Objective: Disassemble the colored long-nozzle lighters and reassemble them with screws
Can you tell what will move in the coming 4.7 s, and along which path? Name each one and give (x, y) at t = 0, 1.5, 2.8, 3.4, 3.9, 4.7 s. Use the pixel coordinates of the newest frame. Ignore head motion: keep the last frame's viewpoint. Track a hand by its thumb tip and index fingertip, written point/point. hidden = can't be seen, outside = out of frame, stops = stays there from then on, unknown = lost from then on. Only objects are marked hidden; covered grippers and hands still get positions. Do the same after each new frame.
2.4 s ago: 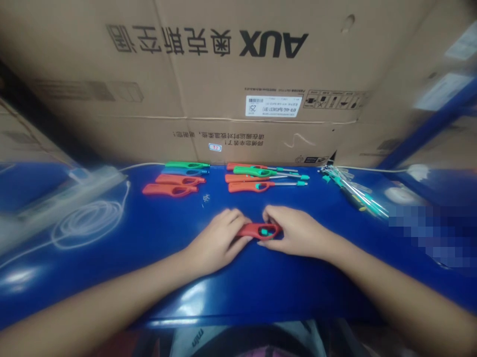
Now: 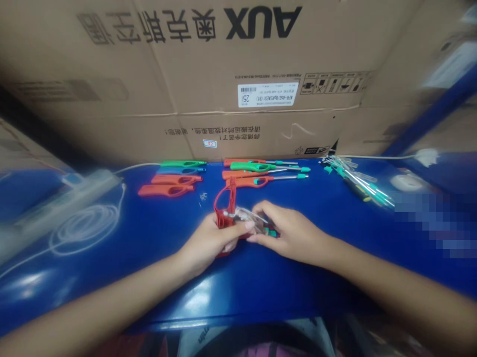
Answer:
red lighter casing: (227, 210) (245, 231) (161, 204) (158, 201) stops
orange lighter casing: (248, 182) (248, 182) (260, 217) (251, 233) stops
metal nozzle assembly with green tip: (262, 223) (356, 164) hidden hidden hidden hidden
metal nozzle assembly with green tip: (290, 178) (290, 178) (305, 210) (305, 225) hidden hidden
left hand: (257, 224)/(248, 233) (237, 241)/(246, 221) (151, 213)/(156, 205) (241, 248)/(241, 227) (240, 241)/(246, 229) (249, 240)/(251, 226)
right hand: (252, 236)/(255, 223) (346, 167)/(351, 159) (302, 211)/(293, 214) (262, 241)/(262, 227) (268, 245)/(268, 226) (261, 247)/(265, 232)

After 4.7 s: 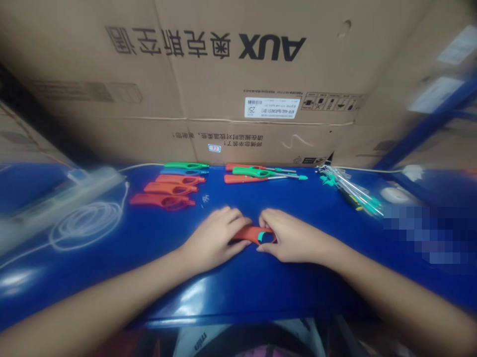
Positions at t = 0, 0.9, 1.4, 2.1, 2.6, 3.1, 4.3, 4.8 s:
orange lighter casing: (253, 235) (251, 214) (247, 222) (228, 199) (241, 212) (249, 226) (250, 244) (249, 247)
metal nozzle assembly with green tip: hidden (283, 222) (289, 222) (287, 203) (275, 228) (287, 230) (308, 193) (330, 182)
left hand: (249, 242)/(252, 229) (244, 223)/(248, 212) (244, 234)/(246, 226) (242, 214)/(235, 212) (255, 233)/(253, 226) (245, 240)/(251, 228) (238, 252)/(253, 241) (239, 258)/(245, 243)
right hand: (261, 248)/(265, 235) (268, 225)/(275, 229) (268, 225)/(270, 231) (279, 203)/(283, 211) (265, 230)/(264, 235) (268, 240)/(274, 240) (291, 194)/(300, 192) unknown

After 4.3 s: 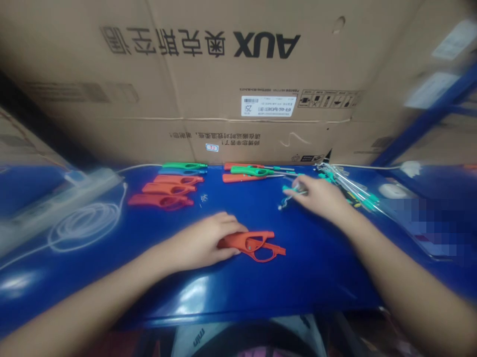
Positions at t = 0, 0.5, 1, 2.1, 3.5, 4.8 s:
orange lighter casing: (247, 242) (246, 244) (245, 241) (190, 181) (182, 161) (182, 161)
green lighter casing: (251, 171) (251, 171) (251, 171) (251, 171) (256, 216) (240, 191)
metal nozzle assembly with green tip: (306, 190) (327, 179) (344, 170) hidden hidden hidden
metal nozzle assembly with green tip: (288, 174) (288, 174) (288, 174) (285, 180) (305, 214) (285, 209)
left hand: (236, 251)/(251, 239) (237, 256)/(243, 241) (241, 249)/(243, 237) (182, 192)/(184, 182) (250, 223)/(252, 214) (239, 208)/(237, 202)

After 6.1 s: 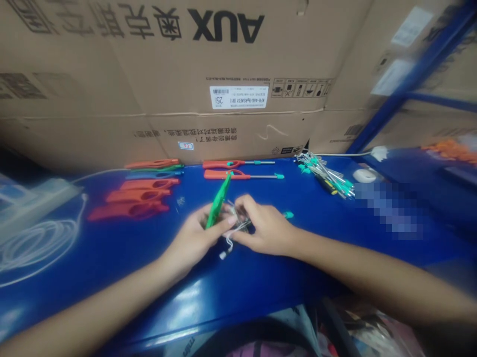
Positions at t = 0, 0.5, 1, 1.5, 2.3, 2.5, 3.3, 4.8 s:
green lighter casing: (218, 201) (227, 219) (226, 217) (219, 218) (218, 218) (218, 220) (219, 221) (171, 189)
metal nozzle assembly with green tip: (257, 219) (273, 210) (267, 212) (322, 154) (323, 159) hidden hidden hidden
left hand: (239, 219)/(235, 213) (223, 227)/(229, 216) (224, 226)/(228, 211) (213, 228)/(220, 212) (212, 226)/(219, 212) (209, 227)/(219, 211) (208, 229)/(217, 219) (159, 199)/(164, 189)
right hand: (231, 229)/(234, 214) (246, 220)/(249, 215) (249, 220)/(250, 220) (310, 156)/(312, 159) (312, 162)/(312, 160) (319, 167)/(322, 166) (244, 228)/(244, 216) (242, 199)/(235, 188)

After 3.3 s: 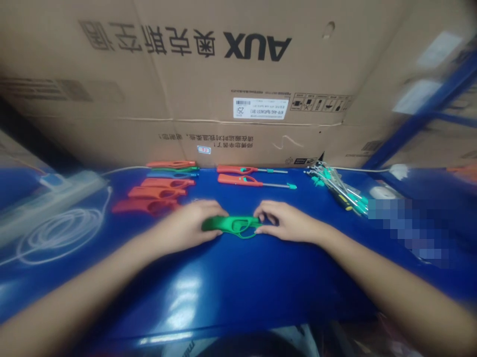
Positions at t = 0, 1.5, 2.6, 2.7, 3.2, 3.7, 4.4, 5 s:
green lighter casing: (232, 225) (185, 190) (169, 171) stops
orange lighter casing: (239, 180) (239, 180) (237, 217) (239, 218) (241, 224) (245, 228) (251, 219) (231, 200)
metal nozzle assembly with green tip: (279, 185) (279, 185) (289, 218) (290, 219) (291, 222) (298, 231) (286, 218) (276, 208)
left hand: (220, 232)/(230, 222) (178, 198)/(183, 189) (235, 225)/(240, 214) (235, 225)/(238, 217) (238, 230)/(238, 223) (239, 233)/(240, 228) (246, 227)/(247, 221) (227, 214)/(229, 209)
right hand: (256, 234)/(256, 223) (255, 206)/(249, 194) (246, 210)/(249, 218) (245, 219)/(250, 218) (248, 234)/(252, 220) (251, 236)/(258, 227) (258, 229)/(258, 214) (263, 209)/(266, 214)

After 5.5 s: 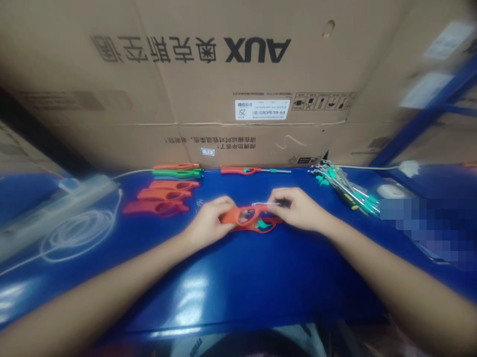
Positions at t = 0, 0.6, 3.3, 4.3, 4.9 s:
orange lighter casing: (242, 215) (224, 197) (191, 189) (169, 182) (169, 182)
red long-nozzle lighter: (240, 171) (240, 171) (240, 171) (248, 232) (250, 231)
metal nozzle assembly with green tip: (282, 204) (292, 188) hidden hidden hidden
left hand: (241, 218)/(240, 219) (233, 205)/(227, 205) (181, 196)/(180, 190) (245, 238)/(246, 229) (243, 235)/(243, 229)
right hand: (265, 207)/(271, 214) (273, 190)/(279, 198) (254, 183)/(251, 170) (260, 244)/(262, 232) (260, 241)/(262, 229)

